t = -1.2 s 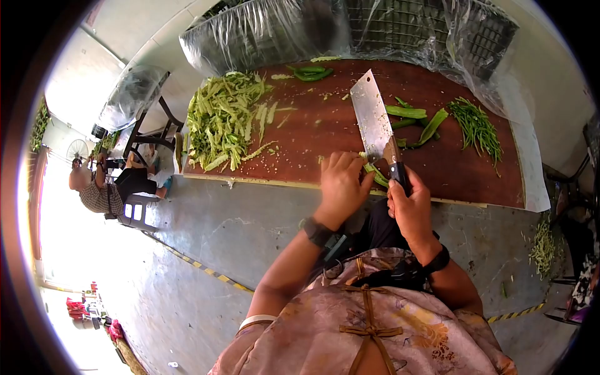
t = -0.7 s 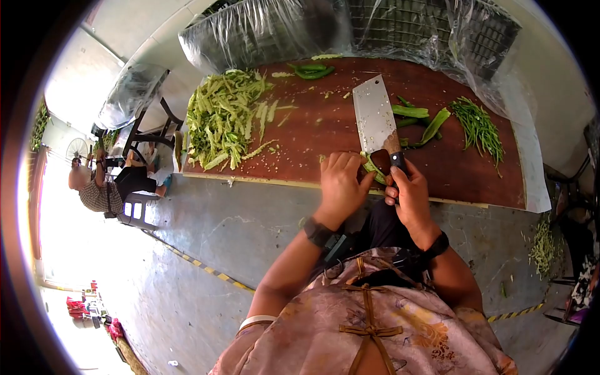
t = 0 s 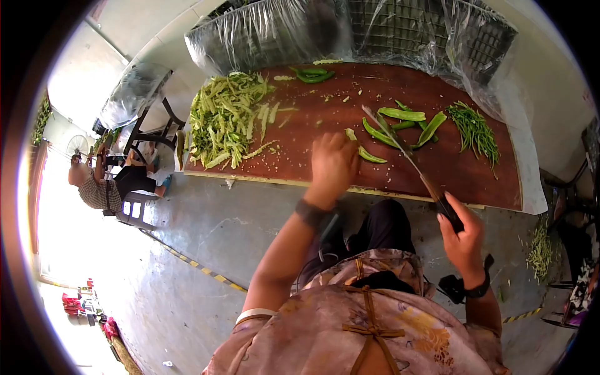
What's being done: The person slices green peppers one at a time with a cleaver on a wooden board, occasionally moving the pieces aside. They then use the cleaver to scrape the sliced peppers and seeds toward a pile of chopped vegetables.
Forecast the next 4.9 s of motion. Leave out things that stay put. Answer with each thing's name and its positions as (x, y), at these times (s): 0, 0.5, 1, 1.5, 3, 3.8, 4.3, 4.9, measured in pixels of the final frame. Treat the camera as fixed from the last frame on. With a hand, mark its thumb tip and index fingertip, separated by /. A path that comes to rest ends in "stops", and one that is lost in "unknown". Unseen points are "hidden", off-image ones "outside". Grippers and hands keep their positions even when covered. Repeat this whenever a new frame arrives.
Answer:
steel cleaver with dark handle: (405, 153) (415, 178) (407, 172) (403, 173) (340, 133) (408, 147) (408, 157) (414, 160)
green pepper half: (370, 157) hidden hidden hidden hidden (357, 142) (354, 142) (348, 138)
pale green pepper core strip: (352, 136) (353, 143) (353, 143) (353, 143) (311, 113) hidden hidden hidden
left hand: (354, 151)/(357, 142) (373, 178)/(367, 170) (373, 183)/(363, 177) (380, 184)/(364, 184) (377, 181)/(362, 167) (335, 141)/(334, 137) (333, 139)/(334, 130) (331, 144)/(330, 142)
right hand: (441, 214)/(448, 190) (456, 234)/(452, 212) (449, 223)/(440, 201) (450, 221)/(441, 199) (379, 169)/(368, 150) (448, 204)/(448, 183) (447, 217)/(449, 195) (450, 221)/(453, 199)

